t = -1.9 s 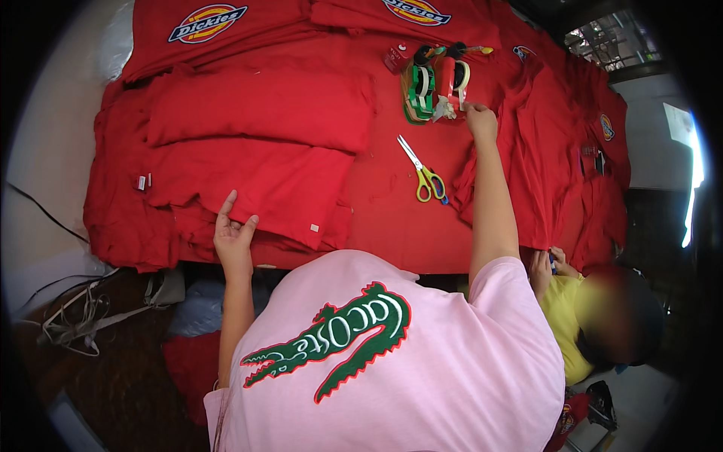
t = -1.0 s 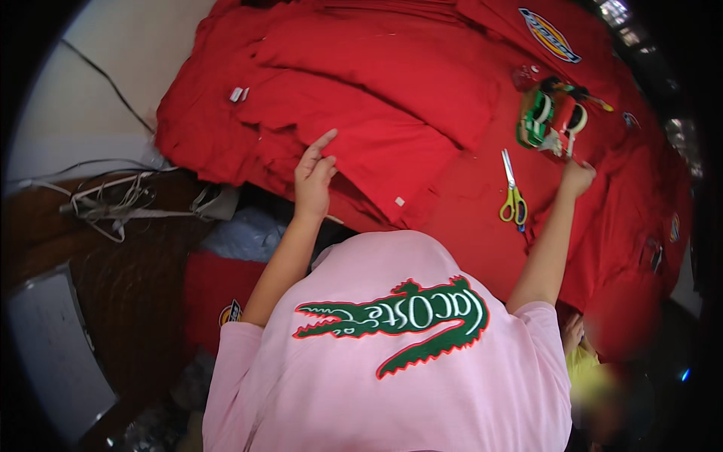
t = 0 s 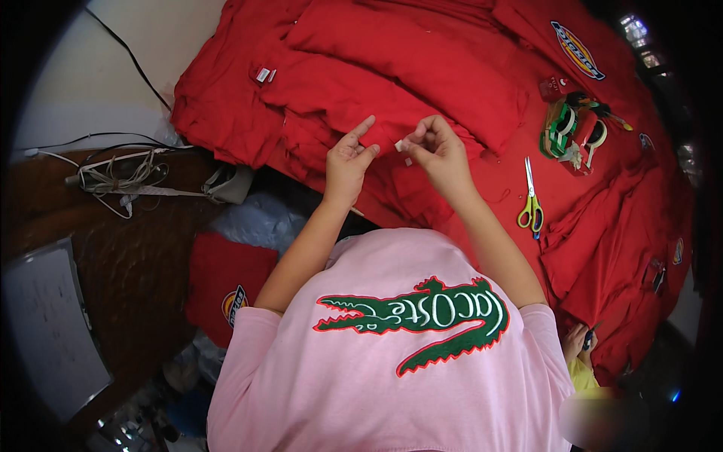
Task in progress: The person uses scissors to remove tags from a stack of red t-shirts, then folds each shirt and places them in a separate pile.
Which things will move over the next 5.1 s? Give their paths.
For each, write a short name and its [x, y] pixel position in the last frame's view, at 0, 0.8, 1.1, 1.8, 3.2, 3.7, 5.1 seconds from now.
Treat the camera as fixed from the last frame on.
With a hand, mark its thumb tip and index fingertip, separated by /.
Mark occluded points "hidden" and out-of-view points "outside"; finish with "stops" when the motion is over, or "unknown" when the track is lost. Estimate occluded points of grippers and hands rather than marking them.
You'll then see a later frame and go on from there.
small piece of white tape: [400, 146] [378, 148] [382, 147] [387, 150] hidden hidden hidden
red t-shirt: [367, 111] [371, 109] [372, 107] [372, 109] [374, 116] [376, 119] [411, 69]
red t-shirt: hidden hidden hidden hidden [331, 161] [331, 161] [363, 139]
left hand: [379, 147]/[371, 118] [370, 156]/[363, 129] [381, 150]/[370, 125] [387, 152]/[375, 123] [220, 100]/[248, 81] [213, 103]/[243, 81] [300, 156]/[309, 147]
right hand: [404, 142]/[419, 138] [400, 147]/[414, 144] [385, 133]/[388, 129] [400, 150]/[403, 144] [409, 191]/[400, 174] [431, 199]/[428, 173] [426, 211]/[426, 220]

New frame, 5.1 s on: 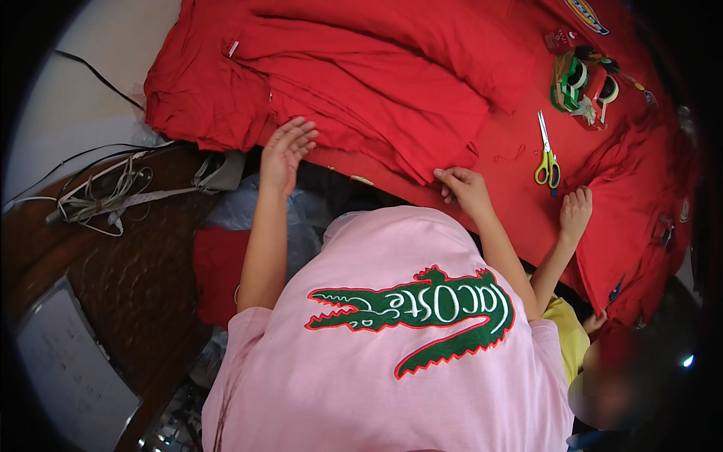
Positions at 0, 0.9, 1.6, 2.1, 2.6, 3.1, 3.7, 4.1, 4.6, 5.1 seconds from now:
red t-shirt: [359, 102] [368, 100] [347, 91] [342, 89] [347, 92] [355, 93] [361, 93] [351, 92] [356, 93] [411, 28]
left hand: [292, 130]/[301, 120] [243, 67]/[240, 59] [215, 80]/[220, 77] [201, 93]/[205, 93] [199, 92]/[200, 93] [193, 85]/[196, 84] [199, 89]/[203, 89] [197, 87]/[200, 89] [196, 87]/[202, 86] [270, 7]/[275, 0]
right hand: [439, 173]/[439, 182] [464, 180]/[476, 177] [471, 182]/[469, 178] [470, 193]/[474, 192] [456, 205]/[459, 203] [451, 188]/[457, 192] [469, 194]/[470, 183] [466, 195]/[467, 188] [468, 192]/[468, 188] [553, 131]/[551, 130]

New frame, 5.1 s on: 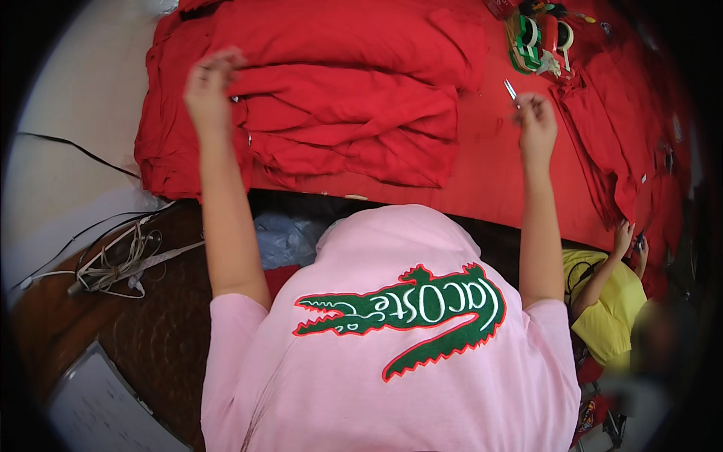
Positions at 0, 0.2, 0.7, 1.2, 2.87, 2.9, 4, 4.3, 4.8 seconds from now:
yellow-handled scissors: [517, 103] [517, 103] [517, 103] [525, 120] [456, 187] [456, 187] [442, 182] [434, 180] [433, 179]
red t-shirt: [350, 119] [350, 119] [350, 119] [350, 119] [350, 111] [350, 111] [350, 107] [348, 105] [347, 102]
left hand: [223, 61]/[225, 54] [318, 115]/[314, 100] [341, 216]/[352, 204] [406, 200]/[407, 184] [417, 174]/[390, 133] [417, 174]/[389, 133] [406, 170]/[375, 138] [407, 172]/[372, 136] [394, 166]/[361, 136]
right hand: [523, 97]/[521, 96] [475, 126]/[478, 115] [472, 205]/[464, 200] [524, 146]/[534, 140] [463, 204]/[472, 188] [463, 204]/[472, 188] [455, 201]/[459, 191] [448, 200]/[453, 184] [448, 199]/[452, 189]

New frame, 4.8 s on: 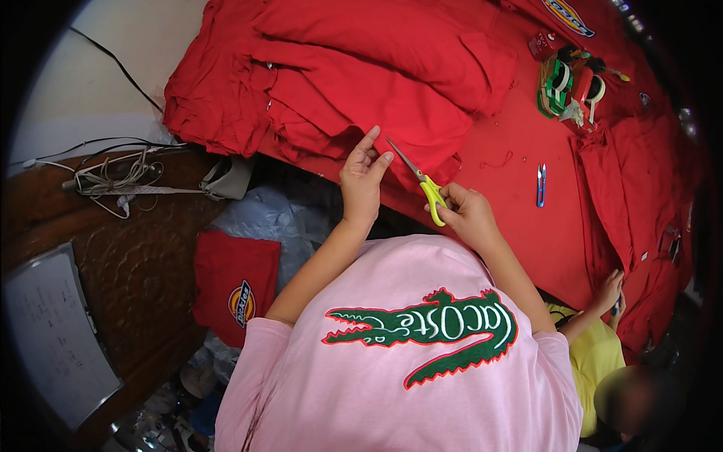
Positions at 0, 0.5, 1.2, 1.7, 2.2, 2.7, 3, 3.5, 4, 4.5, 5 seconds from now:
yellow-handled scissors: [425, 181] [420, 173] [410, 167] [397, 160] [395, 160] [388, 159] [382, 153] [388, 156] [377, 148] [368, 142] [373, 119]
red t-shirt: [373, 99] [372, 99] [372, 98] [369, 99] [369, 98] [366, 98] [364, 97] [364, 96] [361, 94] stops
left hand: [394, 163]/[372, 127] [393, 164]/[371, 125] [380, 152]/[351, 120] [370, 154]/[345, 121] [369, 152]/[344, 118] [360, 147]/[335, 118] [359, 149]/[330, 116] [358, 147]/[333, 115] [350, 141]/[327, 111] [342, 133]/[319, 104] [343, 131]/[321, 105]
right hand: [437, 209]/[444, 202] [435, 199]/[443, 192] [425, 193]/[433, 185] [410, 185]/[423, 173] [407, 186]/[420, 174] [403, 186]/[415, 176] [394, 180]/[410, 166] [403, 179]/[411, 173] [391, 171]/[402, 164] [383, 165]/[394, 156] [371, 147]/[384, 138]

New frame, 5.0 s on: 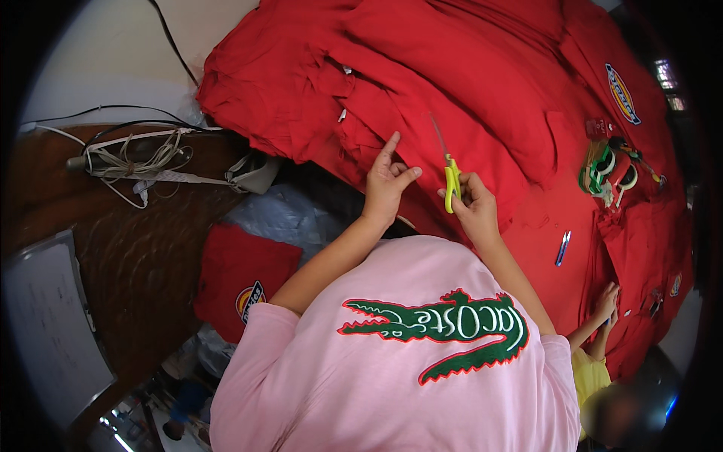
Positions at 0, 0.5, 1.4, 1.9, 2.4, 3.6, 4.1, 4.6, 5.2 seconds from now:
yellow-handled scissors: [450, 165] [442, 172] [510, 161] [502, 234] [511, 231] [513, 223] [632, 208] [517, 230] [512, 241]
red t-shirt: [429, 127] [428, 124] [405, 120] [423, 130] [426, 132] [430, 132] [485, 78] [466, 83] [466, 83]
left hand: [421, 170]/[398, 133] [338, 84]/[349, 74] [262, 71]/[292, 58] [327, 61]/[304, 33] [335, 63]/[304, 31] [345, 75]/[312, 36] outside [408, 161]/[413, 145] [461, 242]/[467, 230]
right hand: [443, 192]/[455, 185] [441, 190]/[446, 183] [486, 176]/[494, 177] [475, 243]/[489, 243] [488, 245]/[497, 247] [489, 235]/[501, 234] [619, 187]/[617, 178] [490, 233]/[506, 233] [501, 252]/[500, 254]

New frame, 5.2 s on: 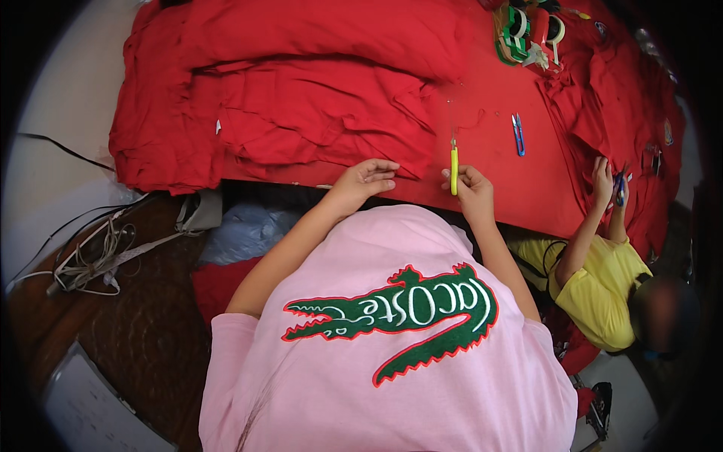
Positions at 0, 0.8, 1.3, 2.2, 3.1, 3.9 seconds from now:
yellow-handled scissors: [454, 154] [439, 174] [449, 155] [466, 71] [472, 109] [443, 164]
red t-shirt: [328, 119] [324, 115] [315, 110] [326, 130] [326, 130] [322, 122]
left hand: [393, 182]/[396, 166] [409, 158]/[388, 115] [422, 150]/[411, 101] [331, 249]/[318, 238] [373, 200]/[373, 187] [405, 160]/[380, 123]
right hand: [445, 171]/[449, 173] [449, 202]/[463, 188] [449, 187]/[456, 177] [452, 89]/[451, 84] [468, 128]/[472, 134] [458, 192]/[470, 173]

